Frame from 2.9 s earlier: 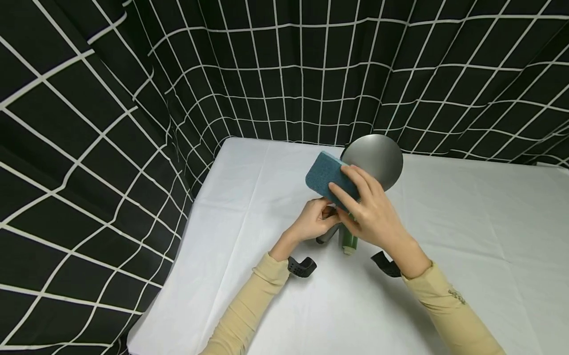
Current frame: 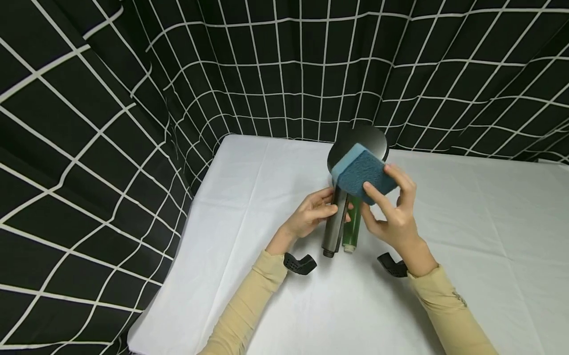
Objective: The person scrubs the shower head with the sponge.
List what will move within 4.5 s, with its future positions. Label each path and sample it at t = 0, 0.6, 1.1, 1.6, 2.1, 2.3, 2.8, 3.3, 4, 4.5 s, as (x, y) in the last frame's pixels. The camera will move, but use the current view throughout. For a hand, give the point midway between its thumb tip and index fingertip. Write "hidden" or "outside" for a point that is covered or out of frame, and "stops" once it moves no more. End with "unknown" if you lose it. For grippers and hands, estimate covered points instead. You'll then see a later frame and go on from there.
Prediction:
silver gray shower head: (344, 161) (346, 163) (353, 167) (351, 164) (352, 159) (359, 165) (364, 170) (352, 173) stops
blue sponge: (364, 174) (384, 154) (400, 139) (402, 147) (396, 161) (403, 154) (411, 146) (387, 152) (394, 152) (393, 148)
left hand: (348, 199) (348, 201) (346, 200) (345, 196) (340, 189) (339, 191) (339, 192) (331, 187) stops

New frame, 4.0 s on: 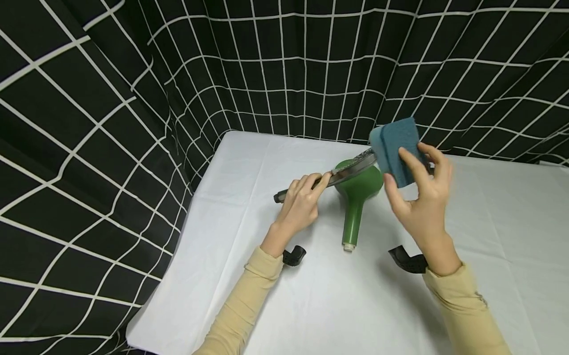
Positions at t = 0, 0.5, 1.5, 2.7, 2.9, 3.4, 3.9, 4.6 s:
silver gray shower head: (349, 169) (351, 172) (350, 154) (351, 189) (350, 191) (358, 169) (357, 167) (343, 151)
blue sponge: (398, 151) (397, 148) (404, 153) (373, 160) (365, 165) (391, 149) (390, 153) (335, 197)
left hand: (327, 184) (329, 186) (340, 189) (355, 198) (355, 198) (351, 193) (350, 195) (330, 183)
right hand: (397, 164) (387, 166) (407, 166) (374, 174) (368, 179) (390, 162) (389, 165) (340, 211)

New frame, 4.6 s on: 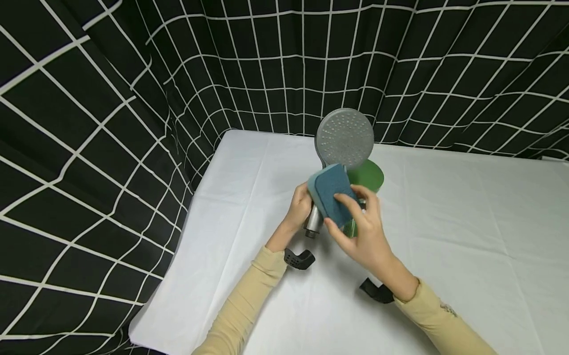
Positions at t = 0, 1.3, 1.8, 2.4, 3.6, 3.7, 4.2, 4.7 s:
silver gray shower head: (341, 149) hidden (322, 140) (320, 140) (318, 142) (316, 142) (327, 135) (331, 147)
blue sponge: (333, 195) (323, 206) (318, 231) (337, 187) (319, 219) (317, 228) (345, 163) (326, 209)
right hand: (338, 209) (332, 227) (328, 246) (340, 205) (328, 234) (326, 240) (350, 183) (335, 228)

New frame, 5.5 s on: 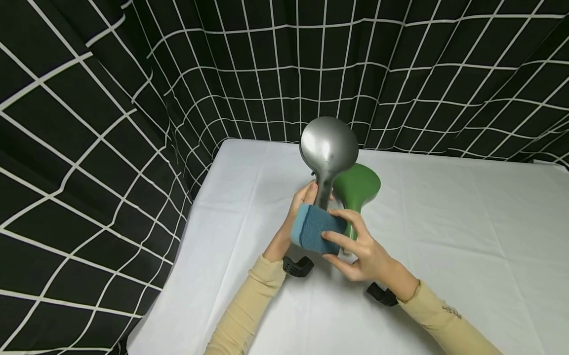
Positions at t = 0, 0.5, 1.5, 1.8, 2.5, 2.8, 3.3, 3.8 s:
silver gray shower head: (328, 157) (327, 153) (327, 154) (328, 155) (330, 157) (335, 158) (330, 153) (318, 164)
blue sponge: (317, 229) (327, 196) (316, 222) (318, 219) (314, 237) (323, 210) (328, 191) (320, 231)
left hand: (329, 190) (329, 191) (323, 180) (322, 179) (323, 178) (326, 179) (323, 179) (313, 180)
right hand: (330, 244) (336, 215) (325, 238) (330, 233) (327, 246) (334, 225) (337, 208) (328, 247)

